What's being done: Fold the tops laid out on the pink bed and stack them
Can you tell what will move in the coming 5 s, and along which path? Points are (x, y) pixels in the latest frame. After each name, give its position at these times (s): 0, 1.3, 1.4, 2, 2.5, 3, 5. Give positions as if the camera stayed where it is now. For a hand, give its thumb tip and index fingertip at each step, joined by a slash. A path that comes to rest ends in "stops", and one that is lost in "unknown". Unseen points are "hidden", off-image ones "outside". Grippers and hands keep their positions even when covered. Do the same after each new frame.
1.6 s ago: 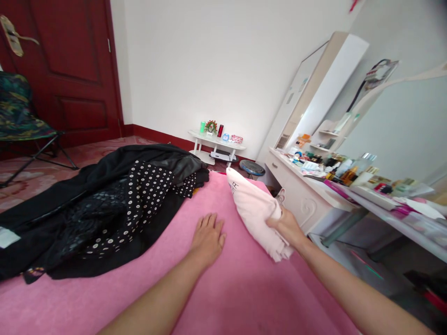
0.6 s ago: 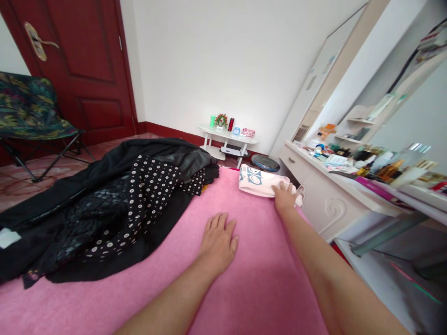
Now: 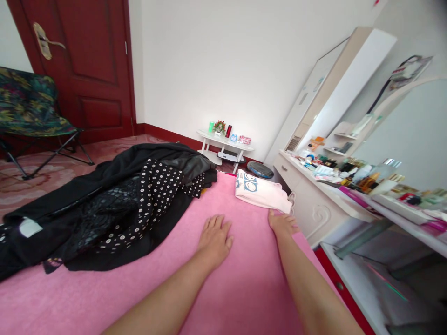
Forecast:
black top with lace panel: (94, 205) (94, 205) (94, 205) (87, 192) (204, 268) (210, 247) (186, 319)
left hand: (232, 237)/(232, 223) outside/(209, 325) (152, 308)/(172, 283) (62, 121)/(65, 129) outside (225, 301)/(231, 278) outside
right hand: (273, 211)/(290, 215) (266, 252)/(272, 241) (266, 252)/(272, 241) (267, 253)/(271, 242) (315, 261)/(294, 246) (280, 252)/(278, 243) (222, 289)/(232, 244)

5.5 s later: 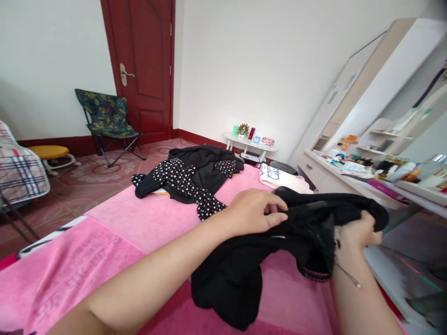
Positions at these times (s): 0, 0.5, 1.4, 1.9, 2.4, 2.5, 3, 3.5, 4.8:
black top with lace panel: (286, 237) (254, 244) (253, 245) (260, 243) (242, 231) (243, 229) (250, 260) (286, 224) (274, 200)
black polka-dot garment: (175, 179) (183, 182) (162, 185) stops
left hand: (286, 225)/(287, 215) (229, 213)/(227, 204) (197, 229)/(193, 229) unknown
right hand: (358, 212)/(377, 213) (269, 209)/(276, 197) (273, 210)/(277, 199) (295, 221)/(297, 210) (316, 254)/(314, 218) (302, 262)/(289, 228) (310, 287)/(305, 283) (378, 185)/(370, 181) (344, 177)/(343, 170)

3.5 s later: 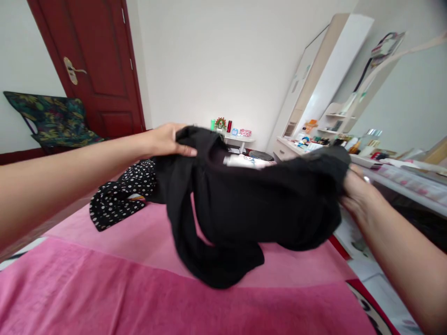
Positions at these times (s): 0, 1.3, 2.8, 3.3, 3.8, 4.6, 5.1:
black top with lace panel: (251, 205) (243, 187) (236, 180) (236, 177) (239, 184) (241, 199) (247, 212)
left hand: (187, 181)/(192, 165) (194, 137)/(194, 133) (205, 221)/(206, 206) (199, 211)/(205, 205) (197, 202)/(200, 200) (177, 204)/(190, 198) (149, 209)/(167, 214)
right hand: (316, 160)/(313, 158) (294, 158)/(294, 152) (242, 175)/(246, 164) (232, 178)/(235, 172) (273, 196)/(274, 193) (307, 232)/(296, 226) (375, 261)/(362, 251)

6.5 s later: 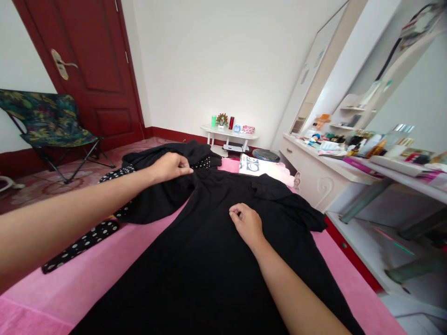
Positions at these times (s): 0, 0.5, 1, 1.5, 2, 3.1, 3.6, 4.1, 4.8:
black top with lace panel: (223, 256) (224, 255) (231, 251) (231, 253) (232, 245) (241, 233) (234, 233) (237, 244) (241, 261)
left hand: (193, 172)/(187, 173) (196, 182)/(196, 175) (214, 169)/(211, 167) (225, 179)/(229, 172) (222, 188)/(219, 180) (223, 188)/(218, 175) (225, 188)/(220, 179) stops
right hand: (234, 214)/(230, 213) (210, 231)/(205, 217) (212, 228)/(208, 214) (215, 225)/(211, 213) (227, 213)/(226, 201) (265, 176)/(267, 174) (230, 169)/(230, 166) unknown

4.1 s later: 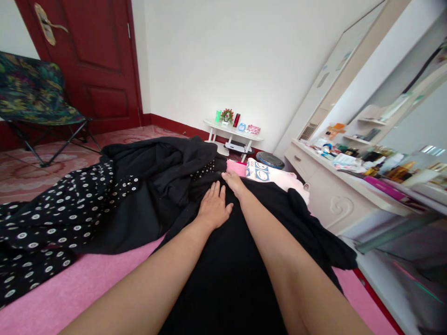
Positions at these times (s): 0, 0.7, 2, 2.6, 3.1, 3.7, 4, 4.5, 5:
black top with lace panel: (238, 271) (243, 298) (243, 298) (243, 298) (250, 275) (238, 298) (238, 298) (225, 295) (231, 318)
left hand: (231, 203)/(225, 186) (232, 204)/(225, 190) (191, 283)/(199, 251) (251, 242)/(251, 223) (251, 240)/(250, 221) (251, 241)/(248, 221) (250, 244)/(247, 223) (192, 177)/(189, 162) (165, 181)/(175, 186)

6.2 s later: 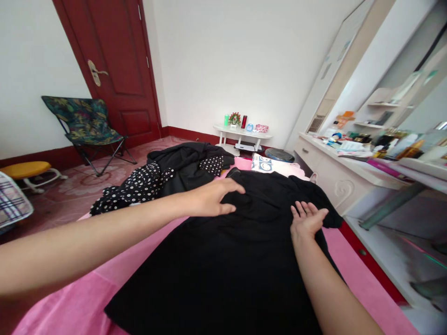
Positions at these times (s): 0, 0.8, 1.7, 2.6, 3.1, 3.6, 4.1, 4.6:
black top with lace panel: (244, 251) (250, 253) (274, 249) (263, 231) (263, 234) (262, 265) (265, 273) (265, 268)
left hand: (233, 208)/(245, 193) (171, 252)/(167, 249) (250, 305)/(249, 286) (248, 210)/(248, 194) (254, 217)/(248, 201) (249, 217)/(248, 205) (248, 263)/(261, 269) (269, 265)/(277, 260)

